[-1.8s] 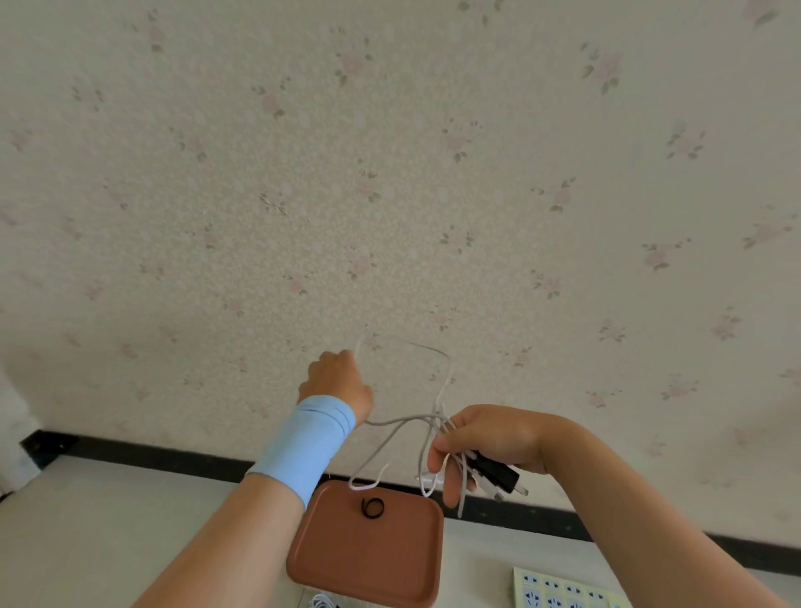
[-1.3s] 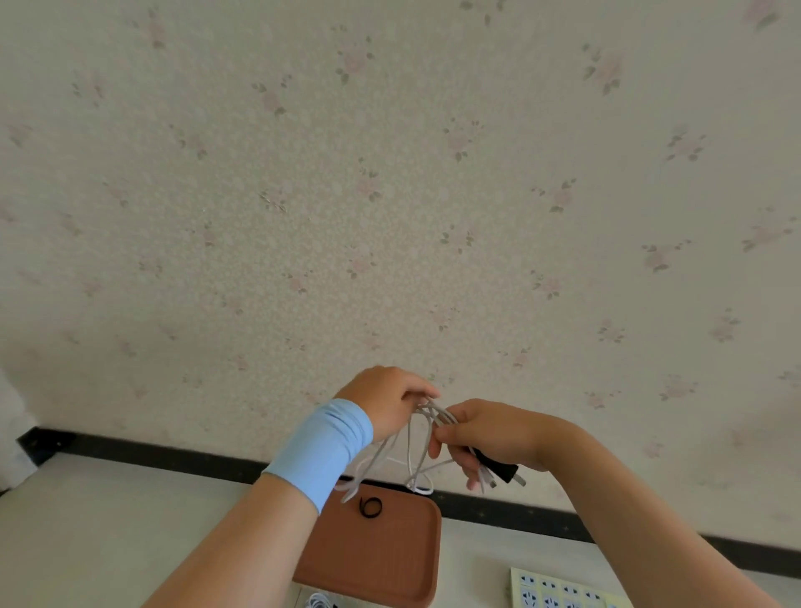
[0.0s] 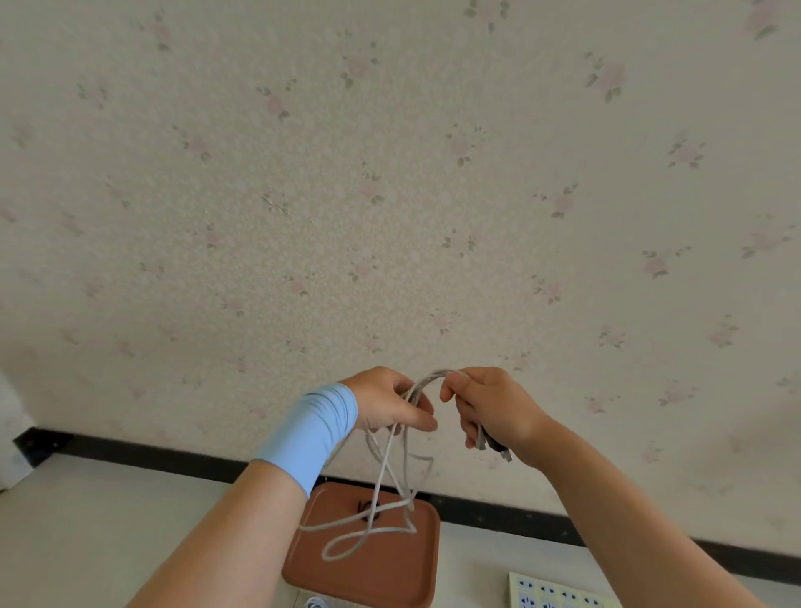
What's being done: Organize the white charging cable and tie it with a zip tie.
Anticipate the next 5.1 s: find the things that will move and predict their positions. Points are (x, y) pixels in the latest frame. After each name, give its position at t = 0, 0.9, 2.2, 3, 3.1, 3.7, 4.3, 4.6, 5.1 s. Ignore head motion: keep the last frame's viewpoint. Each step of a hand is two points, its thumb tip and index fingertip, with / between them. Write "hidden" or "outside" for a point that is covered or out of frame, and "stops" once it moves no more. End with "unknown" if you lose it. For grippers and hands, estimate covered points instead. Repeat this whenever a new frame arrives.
white charging cable with black plug: (403, 449) (436, 452) (462, 433) (452, 373) (435, 383) (447, 412) (445, 369) (428, 402) (426, 413)
left hand: (438, 420)/(433, 415) (458, 417)/(453, 398) (398, 376)/(401, 366) (386, 378)/(375, 416) (370, 382)/(347, 417) (456, 420)/(452, 422) (382, 333)/(394, 359) (369, 318)/(391, 358) (372, 308)/(395, 365)
right hand: (453, 376)/(442, 404) (420, 371)/(437, 393) (445, 370)/(450, 406) (497, 335)/(493, 351) (491, 340)/(485, 356) (466, 347)/(457, 363) (414, 383)/(413, 386) (377, 444)/(390, 454) (378, 445)/(414, 452)

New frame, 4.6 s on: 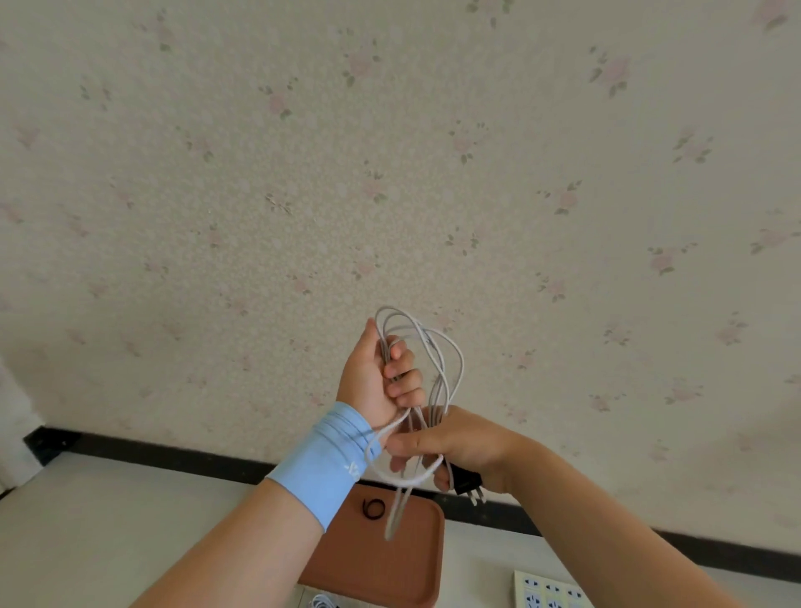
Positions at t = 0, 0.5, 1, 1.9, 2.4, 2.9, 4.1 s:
white charging cable with black plug: (432, 401) (430, 412) (422, 410) (403, 417) (422, 432) (437, 420) (459, 423)
left hand: (372, 317)/(394, 357) (375, 307)/(398, 364) (368, 315)/(368, 354) (336, 320)/(328, 354) (324, 351)/(338, 357) (449, 447)/(436, 447) (448, 369)/(463, 395)
right hand: (381, 443)/(394, 453) (381, 444)/(417, 451) (410, 495)/(432, 478) (385, 485)/(395, 492) (420, 474)/(435, 496) (439, 433)/(465, 444) (430, 453)/(423, 448)

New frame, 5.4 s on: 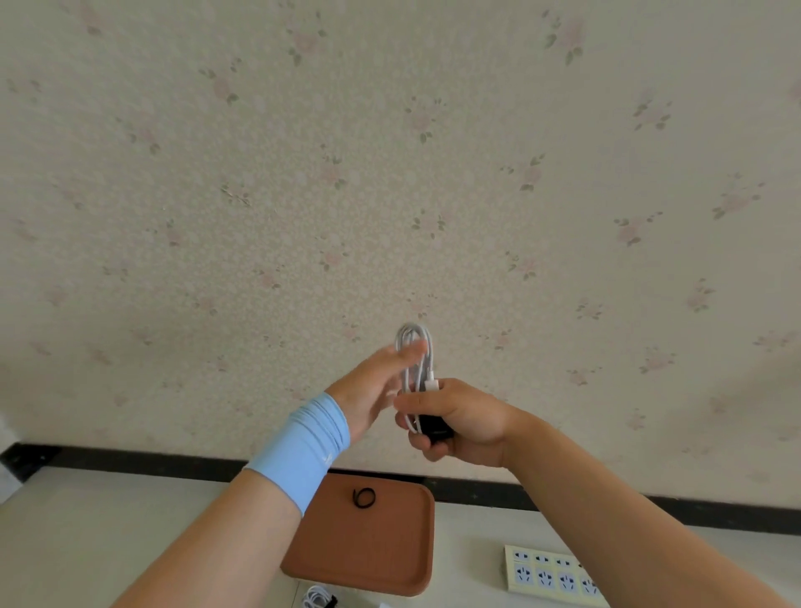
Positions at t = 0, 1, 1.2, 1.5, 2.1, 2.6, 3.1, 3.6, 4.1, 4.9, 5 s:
white charging cable with black plug: (419, 380) (380, 427) (372, 418) (333, 421) (300, 457) (313, 484) (313, 482) (295, 427) (281, 417) (354, 431) (356, 429)
black cable tie strap: (363, 498) (363, 498) (363, 498) (363, 498) (363, 498) (358, 493) (344, 489) (345, 444) (340, 443) (333, 404) (339, 409)
left hand: (434, 339)/(438, 357) (413, 444)/(404, 443) (404, 436)/(382, 424) (357, 434)/(350, 438) (326, 461)/(313, 472) (328, 493)/(323, 499) (325, 489)/(326, 488) (321, 431)/(323, 429) (316, 421)/(320, 417) (363, 423)/(370, 444) (348, 391)/(381, 436)
right hand: (392, 406)/(397, 410) (374, 381)/(402, 402) (381, 377)/(393, 392) (338, 370)/(354, 395) (334, 406)/(335, 431) (378, 520)/(366, 510) (354, 499)/(348, 497) (346, 447)/(342, 435) (349, 448)/(344, 461) (358, 417)/(368, 427) (354, 417)/(367, 428)

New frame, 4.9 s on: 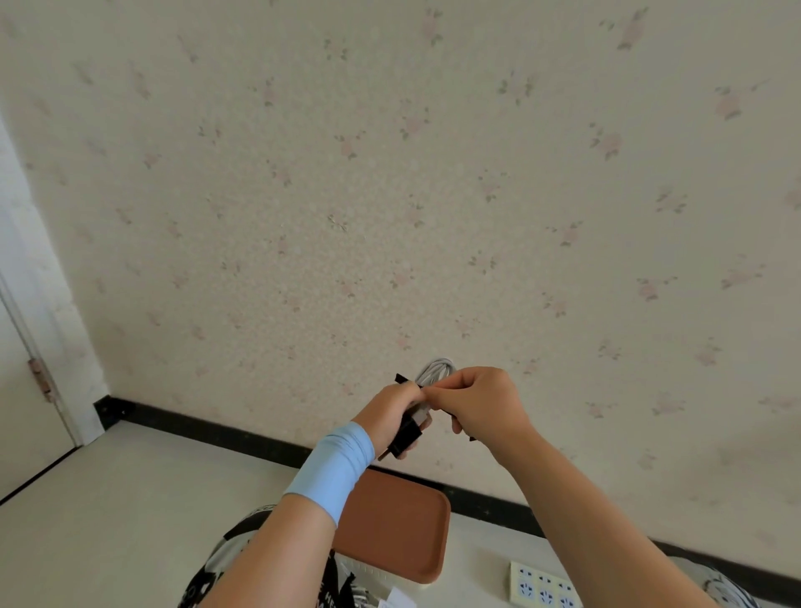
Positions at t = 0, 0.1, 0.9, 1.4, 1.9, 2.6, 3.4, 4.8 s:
white charging cable with black plug: (418, 404) (418, 403) (422, 426) (419, 435) (422, 422) (434, 430) (394, 423) (421, 404)
black cable tie strap: (404, 382) (408, 387) (422, 422) (418, 430) (425, 412) (434, 421) (400, 401) (428, 395)
left hand: (424, 399)/(429, 414) (417, 374)/(435, 412) (419, 382)/(426, 426) (416, 391)/(422, 421) (420, 398)/(417, 408) (426, 400)/(421, 424) (394, 387)/(400, 411) (417, 380)/(429, 379)
right hand: (424, 391)/(431, 400) (422, 391)/(430, 400) (443, 420)/(448, 435) (416, 415)/(419, 407) (417, 412)/(428, 397) (442, 398)/(444, 380) (414, 419)/(404, 419) (435, 405)/(443, 396)

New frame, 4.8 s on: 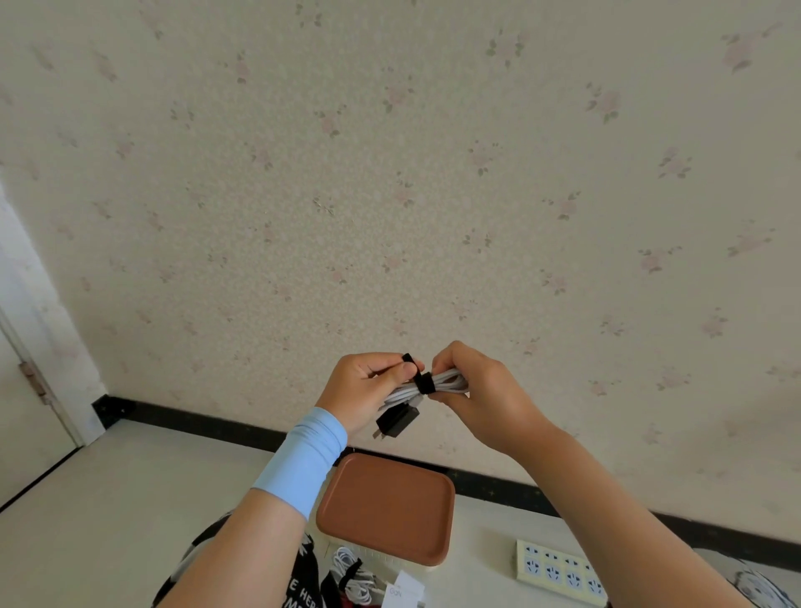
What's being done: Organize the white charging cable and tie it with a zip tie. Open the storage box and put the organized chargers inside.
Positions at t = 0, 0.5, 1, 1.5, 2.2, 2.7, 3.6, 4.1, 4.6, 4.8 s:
white charging cable with black plug: (417, 391) (407, 421) (404, 411) (406, 399) (399, 401) (390, 444) (352, 567) (345, 605) stops
black cable tie strap: (423, 381) (413, 408) (423, 399) (418, 391) (400, 403) (391, 455) (350, 604) outside stops
left hand: (411, 367)/(424, 365) (416, 394)/(418, 396) (420, 383)/(428, 389) (417, 380)/(424, 389) (403, 389)/(395, 357) (387, 448)/(390, 434) (342, 596)/(349, 576) (359, 540)/(372, 508) (362, 538)/(368, 515) (359, 534)/(375, 508)
right hand: (431, 392)/(439, 382) (417, 410)/(427, 400) (427, 409)/(435, 393) (422, 394)/(434, 350) (408, 398)/(401, 393) (397, 471)/(402, 457) outside/(363, 584) (409, 559)/(407, 515) (414, 547)/(411, 526) (415, 544)/(413, 528)

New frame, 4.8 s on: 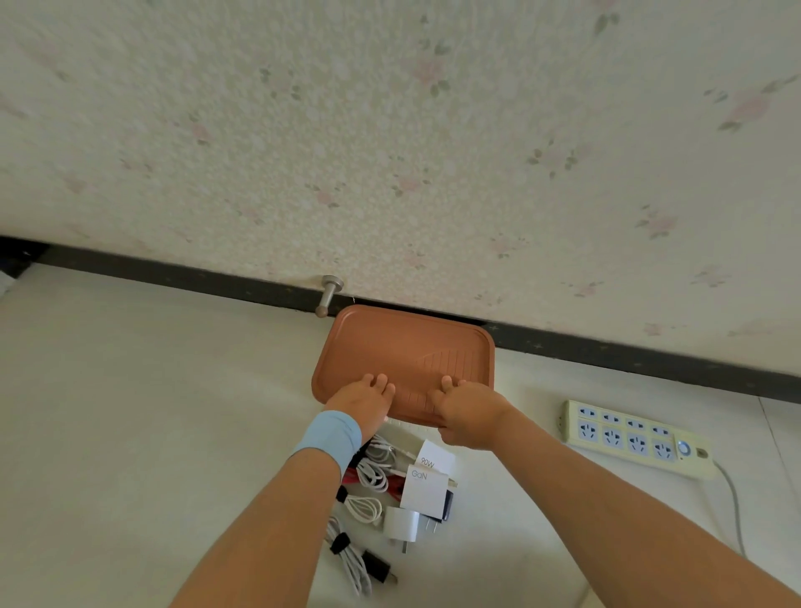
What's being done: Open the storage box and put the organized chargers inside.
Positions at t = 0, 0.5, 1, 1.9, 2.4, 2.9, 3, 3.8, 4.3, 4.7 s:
brown storage box lid: (404, 365) (404, 362) (403, 359) (419, 315) (467, 306) (644, 347) (646, 346) (614, 361) stops
left hand: (369, 409)/(389, 376) (367, 408)/(387, 374) (364, 423)/(382, 394) (398, 426)/(392, 430) (404, 303)/(419, 269) (570, 301)/(581, 298) (567, 312)/(579, 302) (461, 403)/(480, 374) (375, 401)/(382, 399) (373, 445)/(384, 435)
right hand: (445, 421)/(440, 399) (443, 416)/(435, 398) (440, 409)/(423, 370) (498, 342)/(470, 323) (557, 329)/(533, 314) (629, 336)/(611, 289) (653, 346)/(623, 305) (532, 375)/(516, 351) (472, 427)/(467, 432) (404, 481)/(415, 452)

